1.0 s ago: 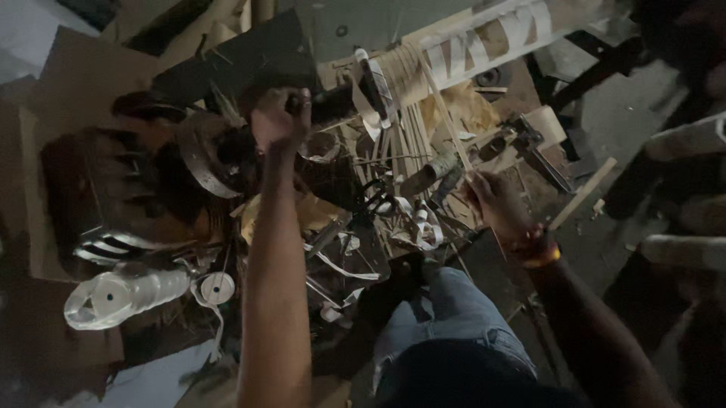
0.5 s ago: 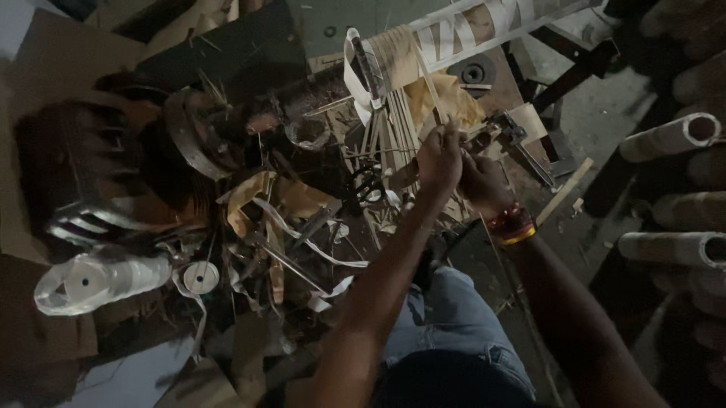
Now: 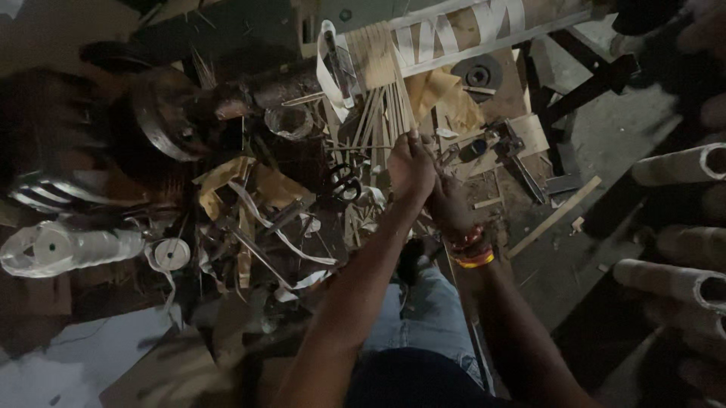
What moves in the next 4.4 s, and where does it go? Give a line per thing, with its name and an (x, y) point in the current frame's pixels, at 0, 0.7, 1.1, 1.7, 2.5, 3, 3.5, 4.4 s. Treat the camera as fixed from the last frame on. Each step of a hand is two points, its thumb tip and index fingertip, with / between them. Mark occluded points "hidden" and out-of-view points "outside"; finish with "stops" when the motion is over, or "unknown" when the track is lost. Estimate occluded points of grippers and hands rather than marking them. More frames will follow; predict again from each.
long thin tan strip: (406, 108) (407, 106) (407, 98) (407, 99) (411, 101) (412, 101) (417, 111) (453, 172)
left hand: (414, 132)/(424, 140) (414, 122)/(421, 129) (413, 116)/(426, 127) (413, 117)/(428, 129) (415, 118)/(430, 136) (416, 118)/(432, 133) (422, 131)/(436, 143) (455, 181)/(466, 183)
right hand: (429, 172)/(419, 167) (431, 160)/(427, 178) (433, 159)/(428, 179) (429, 155)/(420, 172) (431, 154)/(420, 173) (434, 154)/(421, 168) (443, 169)/(431, 187) (468, 191)/(453, 200)

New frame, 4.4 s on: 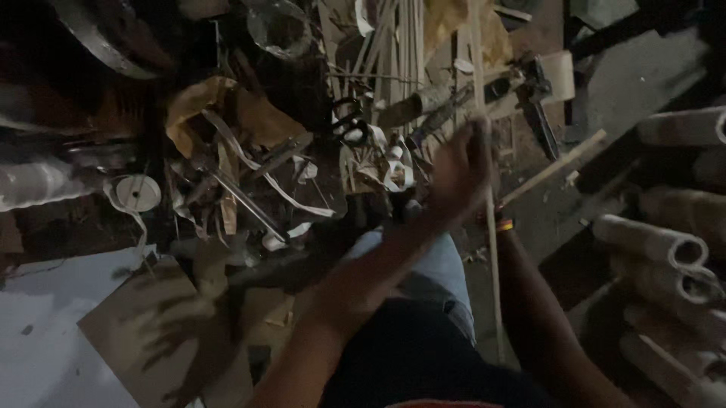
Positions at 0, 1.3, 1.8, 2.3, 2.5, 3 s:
long thin tan strip: (481, 119) (503, 116) (503, 115) (488, 111) (485, 111) (479, 114)
dark metal knife: (445, 116) (539, 86) (472, 48) (510, 76) (486, 116) (587, 38)
left hand: (482, 131)/(491, 135) (523, 205)/(531, 216) (521, 202)/(529, 213) (507, 193)/(516, 212) (490, 186)/(515, 199) (478, 192)/(493, 204)
right hand: (488, 142)/(466, 150) (502, 97)/(487, 81) (499, 55)/(492, 55) (492, 75)/(488, 79) (486, 125)/(484, 129) (518, 93)/(516, 99)

